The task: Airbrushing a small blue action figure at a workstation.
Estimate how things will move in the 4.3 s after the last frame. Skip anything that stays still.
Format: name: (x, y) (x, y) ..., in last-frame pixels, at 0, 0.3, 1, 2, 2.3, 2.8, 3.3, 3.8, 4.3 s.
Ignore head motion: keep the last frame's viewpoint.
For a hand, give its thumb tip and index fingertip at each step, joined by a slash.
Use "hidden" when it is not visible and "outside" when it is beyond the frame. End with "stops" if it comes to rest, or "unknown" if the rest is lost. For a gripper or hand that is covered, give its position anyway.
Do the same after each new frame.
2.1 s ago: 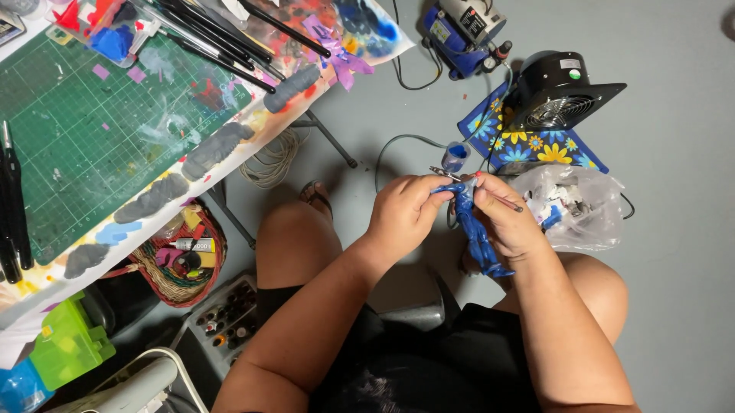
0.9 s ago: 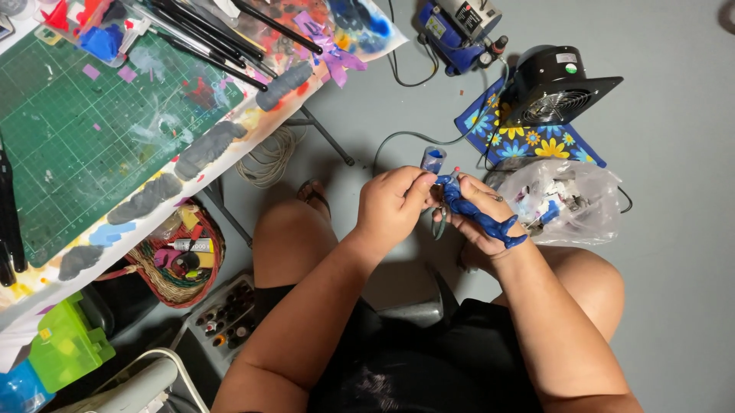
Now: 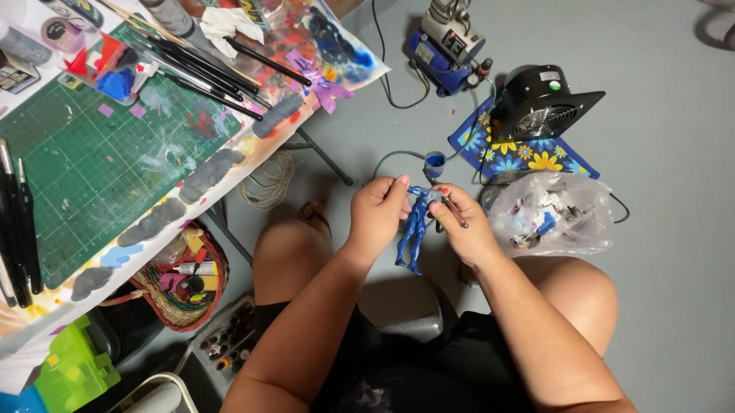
small blue action figure: (417, 221) (420, 214) (403, 177) (405, 183) stops
airbrush with blue paint cup: (442, 198) (454, 193) (497, 189) (460, 194) stops
left hand: (404, 178)/(409, 204) (428, 191)/(420, 194) (407, 192)/(402, 183) (400, 202)/(395, 189) stops
right hand: (431, 202)/(430, 192) (440, 195)/(440, 187) (486, 183)/(483, 170) (455, 196)/(459, 185) (456, 195)/(463, 183) (458, 195)/(466, 183) (457, 195)/(464, 185) (454, 196)/(460, 187) (453, 198)/(459, 189)

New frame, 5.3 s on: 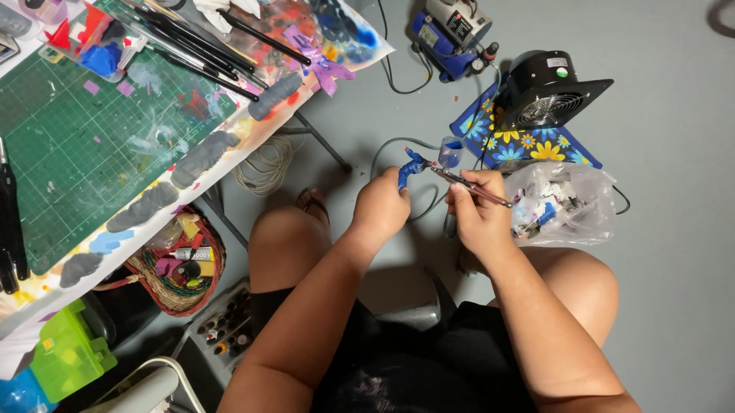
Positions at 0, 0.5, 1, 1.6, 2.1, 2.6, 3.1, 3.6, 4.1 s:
airbrush with blue paint cup: (463, 181) (457, 184) (464, 181) (464, 182) (465, 183) (465, 182) (460, 182) (474, 179) (491, 184)
left hand: (404, 189)/(398, 175) (402, 189)/(396, 175) (404, 191)/(396, 176) (404, 191)/(397, 176) (406, 193)/(399, 178) (407, 192)/(398, 177) (404, 192)/(398, 178) (411, 193)/(408, 180) (416, 180)/(422, 178)
right hand: (457, 185)/(464, 176) (452, 185)/(457, 178) (459, 182)/(466, 175) (457, 185)/(465, 175) (458, 185)/(466, 175) (457, 184)/(465, 174) (454, 185)/(461, 177) (466, 180)/(473, 168) (480, 183)/(488, 168)

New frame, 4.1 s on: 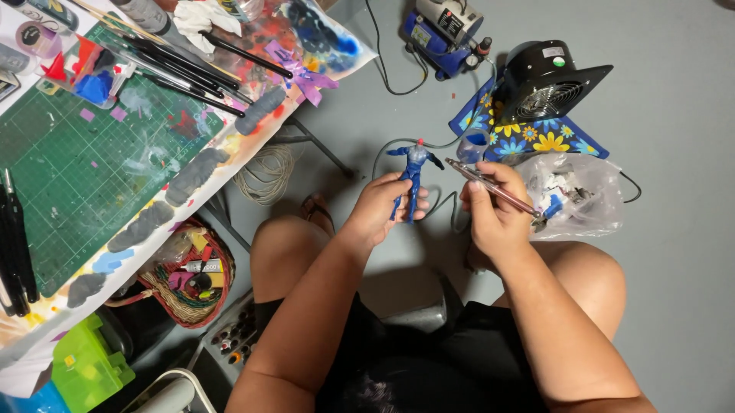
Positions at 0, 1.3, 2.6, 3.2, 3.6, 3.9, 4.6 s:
small blue action figure: (412, 176) (408, 195) (419, 192) (419, 195) (421, 193) (402, 185) (404, 181)
airbrush with blue paint cup: (485, 182) (435, 183) (461, 179) (459, 174) (454, 172) (484, 165) (471, 179)
right hand: (473, 182)/(480, 166) (428, 185)/(430, 176) (441, 172)/(443, 166) (442, 176)/(443, 177) (438, 174)/(436, 179) (469, 159)/(462, 151) (462, 181)/(465, 169)

